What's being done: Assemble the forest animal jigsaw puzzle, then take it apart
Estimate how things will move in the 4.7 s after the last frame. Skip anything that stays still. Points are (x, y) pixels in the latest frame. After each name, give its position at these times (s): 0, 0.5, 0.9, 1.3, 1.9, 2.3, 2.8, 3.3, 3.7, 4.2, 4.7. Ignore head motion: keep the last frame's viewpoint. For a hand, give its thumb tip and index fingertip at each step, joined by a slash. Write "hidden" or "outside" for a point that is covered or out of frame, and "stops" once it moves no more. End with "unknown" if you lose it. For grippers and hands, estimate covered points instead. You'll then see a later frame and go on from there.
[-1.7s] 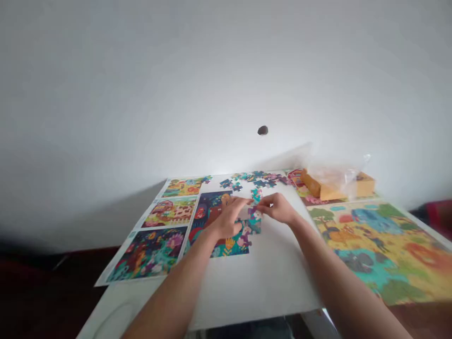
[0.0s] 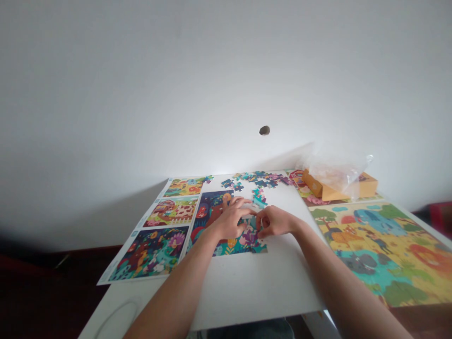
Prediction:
left hand: (244, 226)/(257, 218) (246, 228)/(256, 222) (253, 234)/(257, 231) (259, 219)/(257, 224) (257, 218)/(256, 224) (246, 225)/(253, 227) (248, 231)/(255, 229) stops
right hand: (259, 238)/(260, 231) (266, 264)/(259, 230) (268, 253)/(267, 235) (266, 244)/(266, 227) (266, 245)/(265, 226) (267, 250)/(265, 234) stops

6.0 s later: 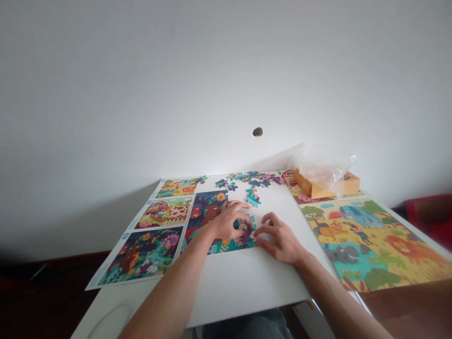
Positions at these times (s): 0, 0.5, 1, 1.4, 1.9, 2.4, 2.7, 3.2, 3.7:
teal puzzle piece: (254, 200) (254, 200) (254, 200) (254, 200) (254, 200) (251, 198) (252, 196) (243, 194) (241, 195)
left hand: (242, 233)/(249, 230) (232, 211)/(242, 207) (224, 209)/(227, 198) (225, 211)/(227, 202) (227, 210)/(227, 201) (227, 209)/(226, 203) (228, 210)/(227, 203) (241, 208)/(236, 187) (239, 203)/(235, 188)
right hand: (259, 240)/(255, 236) (260, 240)/(255, 235) (260, 239)/(256, 237) (260, 241)/(256, 238) (258, 229)/(257, 231) (251, 202)/(256, 194) (253, 200)/(256, 194) (247, 194)/(247, 202) (245, 194)/(245, 204)

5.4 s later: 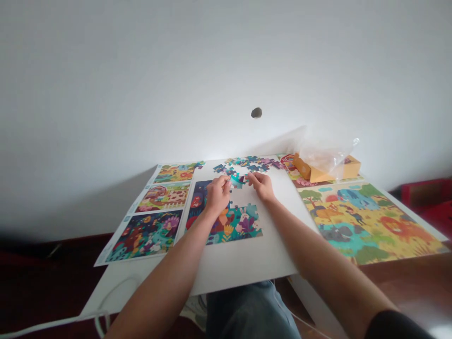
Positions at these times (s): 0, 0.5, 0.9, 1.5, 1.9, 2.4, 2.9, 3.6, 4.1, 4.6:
teal puzzle piece: (237, 179) (237, 179) (235, 176) (236, 178) (236, 180) (239, 184) (241, 186) (241, 188) (241, 187) (240, 191)
right hand: (247, 174)/(247, 183) (244, 177)/(246, 184) (243, 176)/(246, 184) (243, 178)/(247, 185) (243, 178)/(248, 186) (242, 179)/(247, 185) (242, 180)/(247, 186) (242, 182)/(247, 187) (243, 183)/(248, 187) (242, 187)/(245, 191)

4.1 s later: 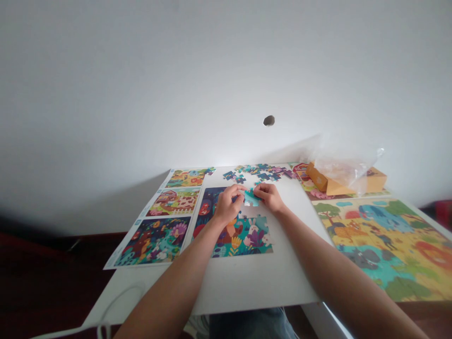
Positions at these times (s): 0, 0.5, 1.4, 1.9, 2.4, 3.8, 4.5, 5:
teal puzzle piece: (251, 197) (250, 200) (272, 220) (273, 222) (272, 221) (272, 220) (267, 204) (254, 187)
left hand: (243, 196)/(247, 190) (240, 196)/(245, 194) (251, 213)/(253, 203) (258, 224)/(264, 219) (258, 227)/(266, 216) (260, 220)/(266, 212) (259, 210)/(263, 199) (244, 192)/(247, 181)
right hand: (253, 191)/(257, 197) (252, 196)/(255, 200) (274, 214)/(273, 214) (277, 216)/(278, 217) (276, 215)/(277, 215) (276, 214)/(277, 215) (267, 200)/(270, 201) (262, 199)/(259, 176)

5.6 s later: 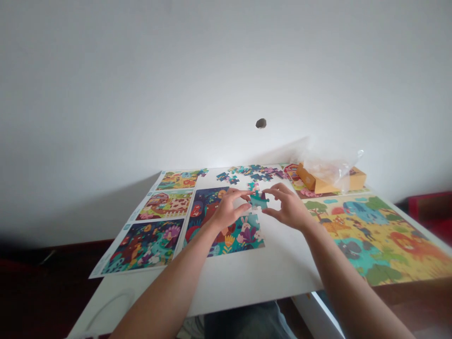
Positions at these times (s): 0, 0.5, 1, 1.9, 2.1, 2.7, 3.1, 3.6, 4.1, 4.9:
teal puzzle piece: (258, 200) (267, 219) stops
left hand: (249, 205)/(253, 193) (250, 216)/(260, 210) (250, 216)/(261, 214) (244, 215)/(257, 224) (245, 213)/(259, 217) (243, 214)/(257, 223) (245, 216)/(258, 225) (244, 216)/(258, 225) (244, 216)/(258, 225) (255, 224)/(259, 226)
right hand: (264, 211)/(262, 195) (274, 226)/(270, 211) (274, 228)/(269, 212) (273, 225)/(269, 214) (273, 225)/(269, 214) (273, 225)/(270, 214) (274, 227)/(270, 215) (274, 226)/(269, 218) stops

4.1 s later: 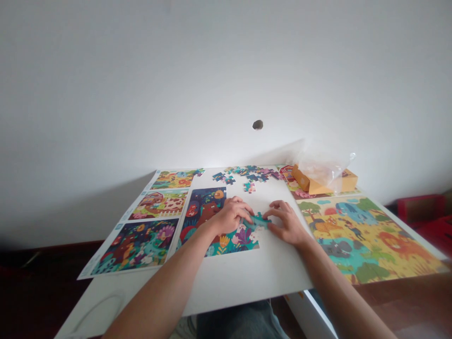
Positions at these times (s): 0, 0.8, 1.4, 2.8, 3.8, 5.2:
teal and pink puzzle piece: (249, 187) (249, 187) (249, 187) (247, 190) (244, 186) (240, 189)
left hand: (239, 216)/(253, 225) (251, 223)/(254, 226) (251, 225)/(254, 226) (237, 201)/(241, 201) (239, 203)/(242, 205) (227, 202)/(234, 198)
right hand: (271, 224)/(264, 218) (269, 222)/(264, 219) (270, 224)/(264, 220) (252, 193)/(251, 192) (251, 187)/(255, 182) (246, 191)/(244, 192)

